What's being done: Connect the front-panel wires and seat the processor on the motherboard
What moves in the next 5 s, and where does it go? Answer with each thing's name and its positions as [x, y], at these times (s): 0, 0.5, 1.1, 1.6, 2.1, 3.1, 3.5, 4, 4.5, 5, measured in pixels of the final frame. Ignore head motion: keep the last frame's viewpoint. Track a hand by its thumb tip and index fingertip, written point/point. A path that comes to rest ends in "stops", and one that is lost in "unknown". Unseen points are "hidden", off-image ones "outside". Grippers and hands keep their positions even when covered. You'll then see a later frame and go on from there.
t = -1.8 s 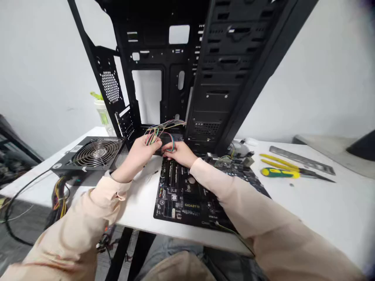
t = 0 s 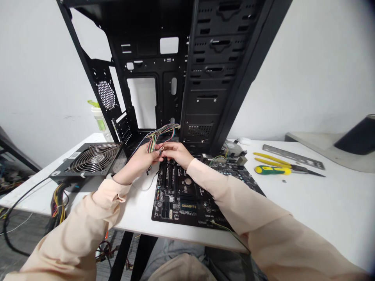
bundle of multicolored front-panel wires: [156, 139] [153, 137] [148, 135] [153, 137] stops
left hand: [162, 153]/[161, 149] [153, 143]/[153, 145] [150, 138]/[152, 141] [155, 145]/[153, 153] [156, 146]/[151, 155] [157, 148]/[152, 156] [155, 146]/[150, 155] [155, 147]/[150, 155] [157, 147]/[151, 155] [158, 145]/[155, 153]
right hand: [160, 154]/[158, 150] [158, 153]/[167, 155] [163, 155]/[165, 157] [162, 157]/[161, 158] [161, 160]/[159, 158] [169, 161]/[161, 163] [162, 160]/[159, 161] [161, 159]/[161, 161] stops

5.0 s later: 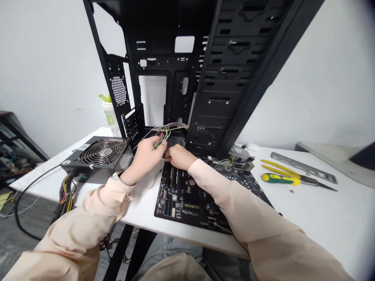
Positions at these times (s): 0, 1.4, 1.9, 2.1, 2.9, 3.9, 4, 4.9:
left hand: [166, 143]/[162, 151] [163, 140]/[161, 139] [158, 130]/[161, 133] [165, 136]/[165, 136] [169, 148]/[166, 148] [168, 151]/[167, 149] [168, 150]/[165, 149] [173, 141]/[162, 151]
right hand: [167, 159]/[166, 162] [163, 157]/[162, 153] [165, 152]/[162, 153] [165, 145]/[162, 150] [170, 137]/[171, 145] [163, 153]/[168, 152] [163, 156]/[168, 154] [168, 160]/[165, 158]

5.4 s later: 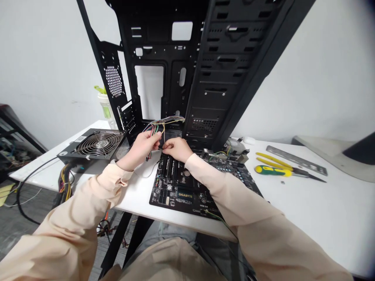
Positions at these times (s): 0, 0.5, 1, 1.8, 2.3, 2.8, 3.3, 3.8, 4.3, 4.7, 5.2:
left hand: [164, 133]/[158, 142] [162, 133]/[157, 142] [162, 134]/[158, 142] [163, 134]/[162, 140] [163, 135]/[163, 140] [158, 130]/[159, 135] [165, 144]/[164, 144] [164, 146]/[165, 144] [158, 142]/[162, 140] stops
right hand: [163, 152]/[161, 151] [163, 153]/[161, 152] [164, 153]/[161, 155] [167, 141]/[167, 143] [184, 124]/[181, 131] [164, 135]/[170, 136] [163, 137]/[168, 135] [163, 142]/[165, 142] [166, 148]/[167, 148] [164, 155]/[163, 155] [162, 156]/[164, 156]

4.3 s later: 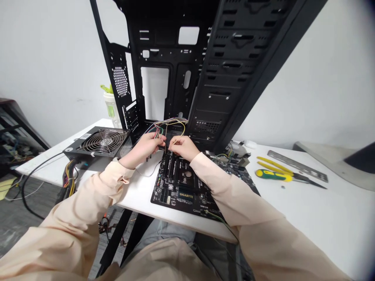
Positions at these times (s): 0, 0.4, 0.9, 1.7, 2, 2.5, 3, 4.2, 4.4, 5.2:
left hand: [161, 142]/[165, 140] [161, 141]/[165, 139] [163, 143]/[166, 141] [161, 140]/[164, 139] [161, 140]/[164, 138] [162, 139]/[164, 139] [161, 133]/[164, 134] [161, 139]/[164, 139] [166, 144]/[165, 144] [164, 153]/[165, 153]
right hand: [169, 148]/[170, 148] [166, 155]/[165, 155] [165, 156]/[166, 156] [164, 157]/[164, 158] [165, 155]/[163, 158] [166, 155]/[163, 159] [168, 142]/[168, 140] [162, 148]/[165, 150] [163, 147]/[163, 149] [165, 149]/[166, 149]

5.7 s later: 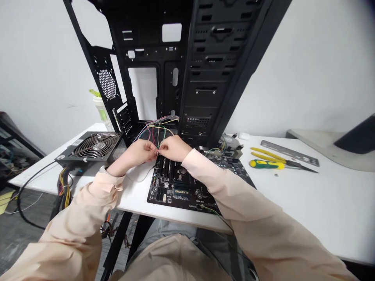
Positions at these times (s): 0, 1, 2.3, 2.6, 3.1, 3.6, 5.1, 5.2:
right hand: [160, 152]/[160, 155] [159, 155]/[158, 157] [164, 155]/[159, 157] [168, 153]/[163, 154] [165, 152]/[162, 156] [163, 153]/[159, 155] [160, 155]/[160, 157] [160, 155]/[159, 157]

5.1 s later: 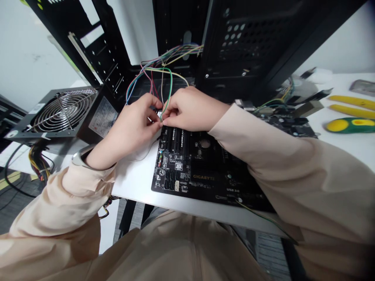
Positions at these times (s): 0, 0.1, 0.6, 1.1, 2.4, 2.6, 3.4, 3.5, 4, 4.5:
bundle of multicolored front-panel wires: [158, 80] [158, 79] [159, 81] [160, 81] [160, 79] [159, 80] [155, 82] [155, 82] [150, 81] [145, 77]
left hand: [160, 125]/[162, 112] [160, 125]/[163, 111] [160, 126]/[163, 111] [161, 126]/[162, 112] [159, 126]/[164, 115] [157, 125]/[164, 114] [153, 125]/[148, 126] [157, 132]/[149, 131] [155, 109]/[145, 123] [147, 88]/[141, 100]
right hand: [165, 120]/[165, 124] [164, 120]/[164, 124] [164, 121]/[160, 123] [166, 121]/[161, 124] [168, 119]/[162, 123] [167, 120]/[161, 125] [164, 125]/[159, 125] [160, 123]/[159, 125] [164, 121]/[161, 128] [158, 103]/[154, 95]

